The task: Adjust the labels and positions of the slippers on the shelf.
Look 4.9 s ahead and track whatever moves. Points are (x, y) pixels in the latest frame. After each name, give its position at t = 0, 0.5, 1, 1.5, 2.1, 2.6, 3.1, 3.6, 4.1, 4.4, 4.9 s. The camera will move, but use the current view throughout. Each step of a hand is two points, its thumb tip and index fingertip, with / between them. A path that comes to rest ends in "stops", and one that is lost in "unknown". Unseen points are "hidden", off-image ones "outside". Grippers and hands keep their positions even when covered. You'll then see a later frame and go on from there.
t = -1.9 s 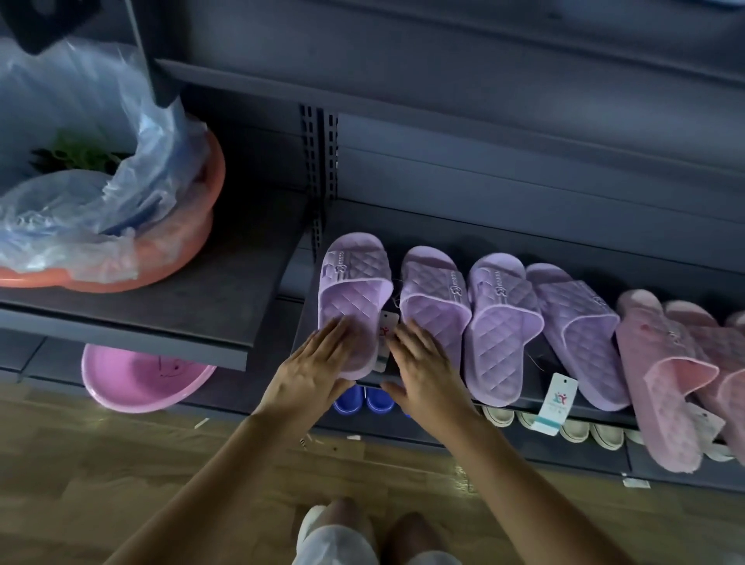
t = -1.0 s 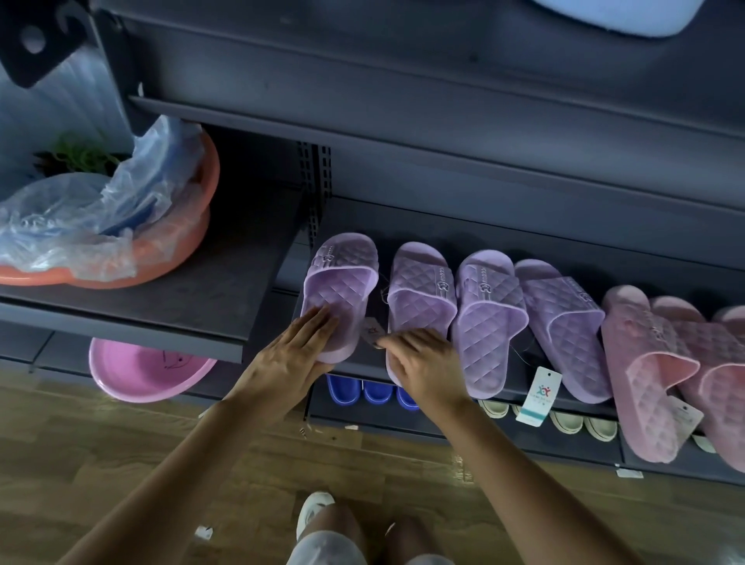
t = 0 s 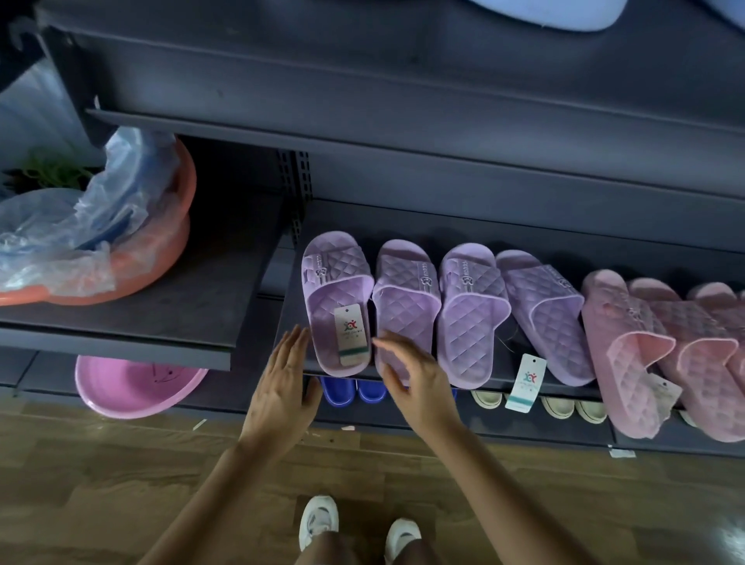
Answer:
purple quilted slipper: (338, 301) (336, 293) (339, 259) (339, 245) stops
purple quilted slipper: (406, 305) (405, 302) (401, 266) (401, 250) (401, 261) stops
white and teal paper tag: (352, 334) (359, 326) (357, 287) (359, 273) (348, 272) stops
white and teal paper tag: (526, 383) (526, 383) (526, 383) (526, 383) (526, 383) (526, 384) (505, 375) (570, 360) (550, 359) (541, 359) (563, 342)
left hand: (318, 369)/(305, 318) (354, 332)/(345, 303) (355, 286)/(348, 270) (354, 278)/(349, 258) (397, 302)/(395, 264) (482, 375)/(469, 343) (477, 379)/(473, 353) (458, 386)/(469, 352) (475, 372)/(467, 349) (475, 373)/(469, 347) (475, 363)/(457, 332)
right hand: (382, 359)/(373, 337) (382, 334)/(407, 317) (376, 298)/(407, 265) (376, 280)/(405, 247) (465, 338)/(464, 311) (522, 419)/(531, 370) (510, 405)/(515, 366) (581, 358)/(566, 349) (573, 353)/(554, 357) (554, 358)/(546, 378) (558, 358)/(596, 327)

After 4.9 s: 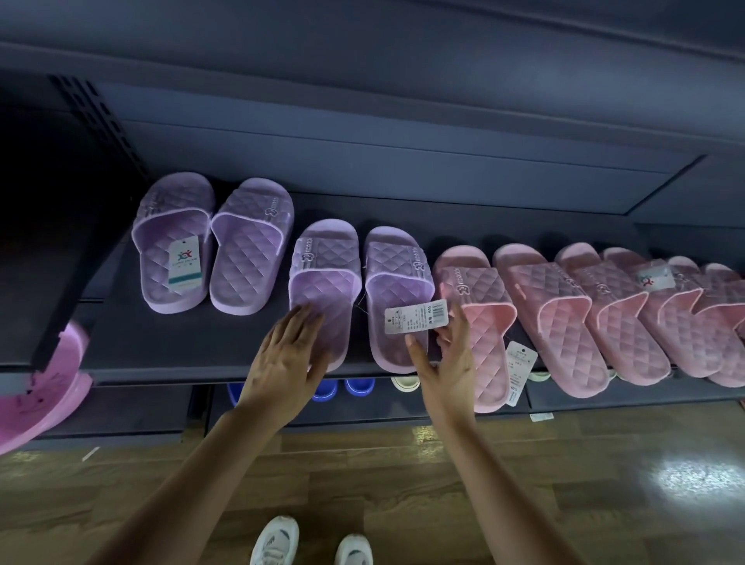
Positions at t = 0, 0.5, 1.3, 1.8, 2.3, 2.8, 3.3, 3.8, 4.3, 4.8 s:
purple quilted slipper: (325, 289) (325, 289) (329, 258) (328, 240) (327, 238) (327, 243) stops
purple quilted slipper: (398, 296) (399, 294) (394, 261) (389, 244) stops
white and teal paper tag: (416, 317) (401, 327) (378, 283) (373, 266) (389, 277) (384, 266) (391, 275) stops
left hand: (325, 349)/(316, 318) (330, 338)/(319, 300) (342, 299)/(329, 278) (341, 285)/(329, 268) (345, 287)/(342, 245) (315, 323)/(337, 286) (344, 316)/(348, 277) (451, 323)/(435, 292) (531, 349)/(518, 317) (549, 359)/(527, 326)
right hand: (408, 334)/(448, 297) (404, 343)/(416, 325) (372, 285)/(388, 282) (365, 272)/(388, 247) (396, 310)/(412, 274) (374, 313)/(378, 280) (380, 313)/(389, 272) (505, 339)/(504, 310) (598, 354)/(595, 316) (603, 370)/(608, 328)

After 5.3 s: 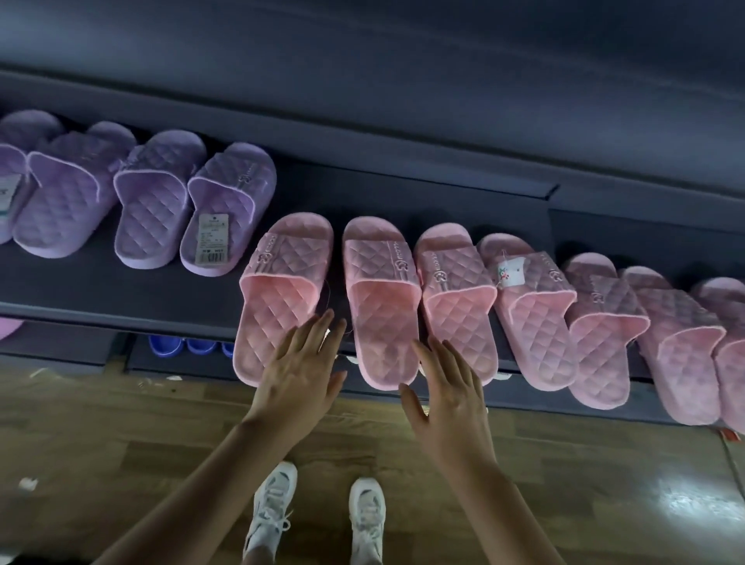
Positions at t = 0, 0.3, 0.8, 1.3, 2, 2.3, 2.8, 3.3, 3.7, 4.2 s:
pink quilted slipper: (283, 295) (283, 295) (283, 295) (283, 295) (284, 292) (283, 280) (300, 256) (303, 221) stops
pink quilted slipper: (382, 301) (382, 301) (383, 297) (383, 297) (378, 299) (369, 293) (373, 261) (373, 231) (372, 231) (370, 237)
white and teal paper tag: hidden hidden hidden (276, 344) (308, 327) (318, 310) (331, 281) (335, 245) (332, 240) (320, 248)
left hand: (336, 381)/(333, 328) (316, 371)/(328, 336) (311, 362)/(329, 340) (262, 312)/(275, 293) (299, 328)/(293, 300) (301, 312)/(295, 290) (317, 279)/(313, 260) (320, 242)/(317, 225) (322, 242)/(319, 225) (353, 279)/(358, 244)
right hand: (402, 380)/(415, 341) (400, 381)/(409, 342) (377, 372)/(383, 335) (364, 368)/(374, 326) (347, 349)/(362, 314) (341, 332)/(352, 306) (351, 307)/(360, 270) (352, 269)/(360, 231) (348, 265)/(360, 235) (428, 321)/(442, 278)

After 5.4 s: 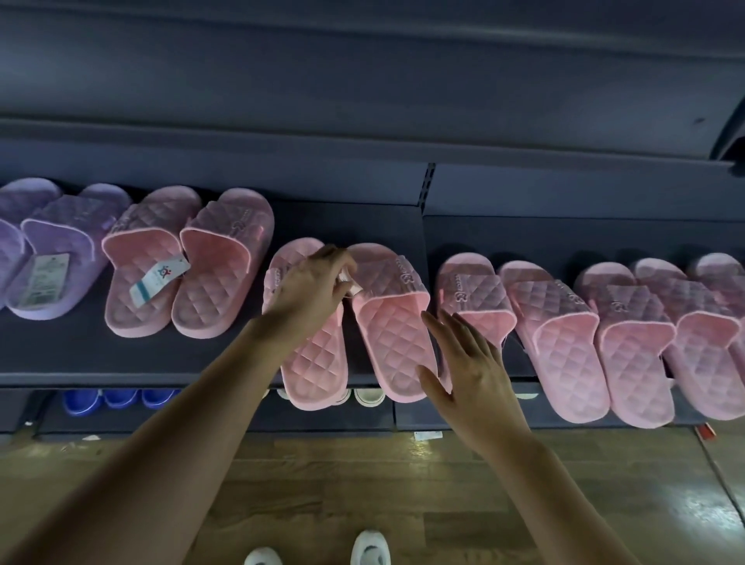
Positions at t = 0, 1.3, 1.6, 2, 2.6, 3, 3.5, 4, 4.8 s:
pink quilted slipper: (307, 326) (307, 326) (307, 326) (307, 326) (307, 326) (303, 318) (306, 311) (308, 282) (309, 253)
pink quilted slipper: (391, 318) (383, 314) (383, 313) (383, 313) (383, 313) (382, 315) (382, 312) (378, 283) (378, 258)
white and teal paper tag: (348, 282) (337, 293) (342, 299) (366, 326) (304, 352) (313, 350) (330, 337) (330, 306) (329, 278)
left hand: (348, 282)/(349, 268) (321, 267)/(319, 268) (325, 274)/(330, 289) (319, 311)/(321, 288) (312, 350)/(303, 314) (318, 367)/(311, 326) (324, 351)/(316, 316) (322, 316)/(318, 286) (327, 288)/(319, 249)
right hand: (417, 361)/(425, 312) (370, 337)/(376, 305) (361, 321)/(369, 312) (390, 349)/(384, 339) (359, 375)/(354, 367) (374, 373)/(388, 329) (360, 360)/(372, 337) (355, 331)/(373, 292) (358, 297)/(370, 263)

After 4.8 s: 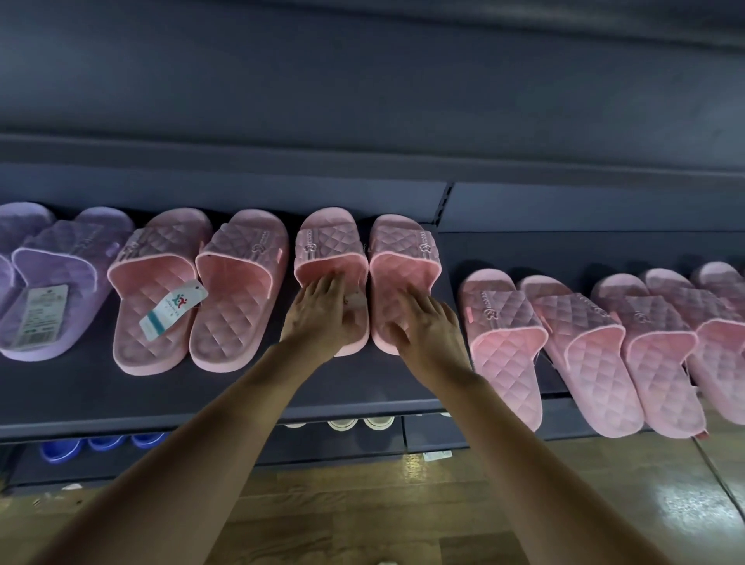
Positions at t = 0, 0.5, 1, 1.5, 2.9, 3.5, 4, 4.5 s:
pink quilted slipper: (502, 344) (502, 344) (502, 344) (485, 338) (487, 321) (480, 327) (489, 330) (510, 346)
pink quilted slipper: (584, 352) (584, 352) (584, 352) (579, 345) (573, 322) (588, 333) (599, 319) (593, 320)
white and teal paper tag: (354, 301) (332, 308) stops
left hand: (354, 311)/(342, 271) (423, 348)/(415, 307) (551, 408)/(543, 363) (524, 429)/(520, 381) (538, 379)/(508, 340) (530, 335)/(512, 312) (528, 334)/(519, 304) (541, 375)/(541, 367)
right hand: (389, 320)/(397, 283) (494, 401)/(502, 363) (600, 418)/(602, 370) (592, 418)/(595, 365) (586, 392)/(564, 347) (589, 375)/(589, 334) (603, 368)/(601, 332) (605, 381)/(586, 331)

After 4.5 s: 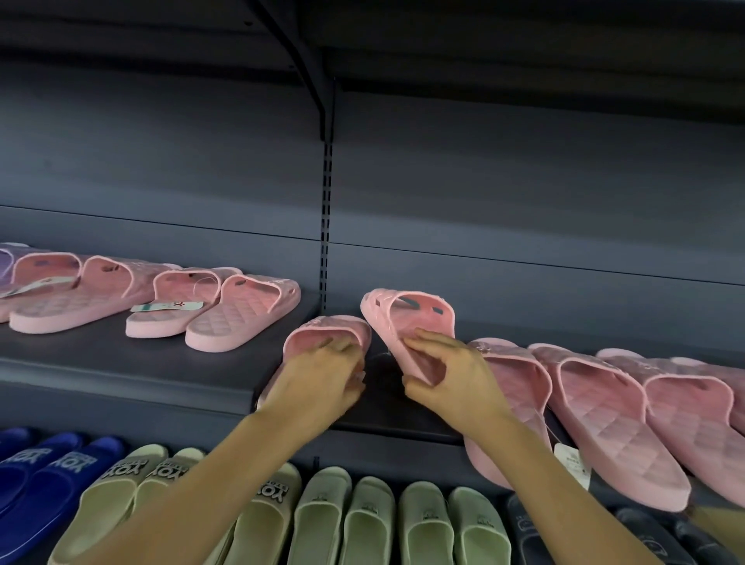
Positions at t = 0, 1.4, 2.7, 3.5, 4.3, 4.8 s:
pink quilted slipper: (320, 355) (317, 379) (327, 359) (341, 338) (342, 337) (357, 346)
pink quilted slipper: (411, 334) (408, 337) (402, 369) (403, 345) stops
pink quilted slipper: (512, 396) (512, 396) (512, 396) (512, 396) (501, 408) (510, 410)
pink quilted slipper: (608, 419) (608, 419) (608, 419) (608, 419) (608, 419) (590, 412)
left hand: (363, 407)/(355, 387) (308, 323)/(325, 325) (350, 359)/(352, 355) (353, 339)/(362, 332) (355, 336)/(350, 347) (530, 408)/(528, 400)
right hand: (403, 383)/(398, 340) (402, 380)/(393, 342) (369, 397)/(378, 371) (384, 354)/(391, 342) (495, 360)/(480, 344) (586, 432)/(570, 411)

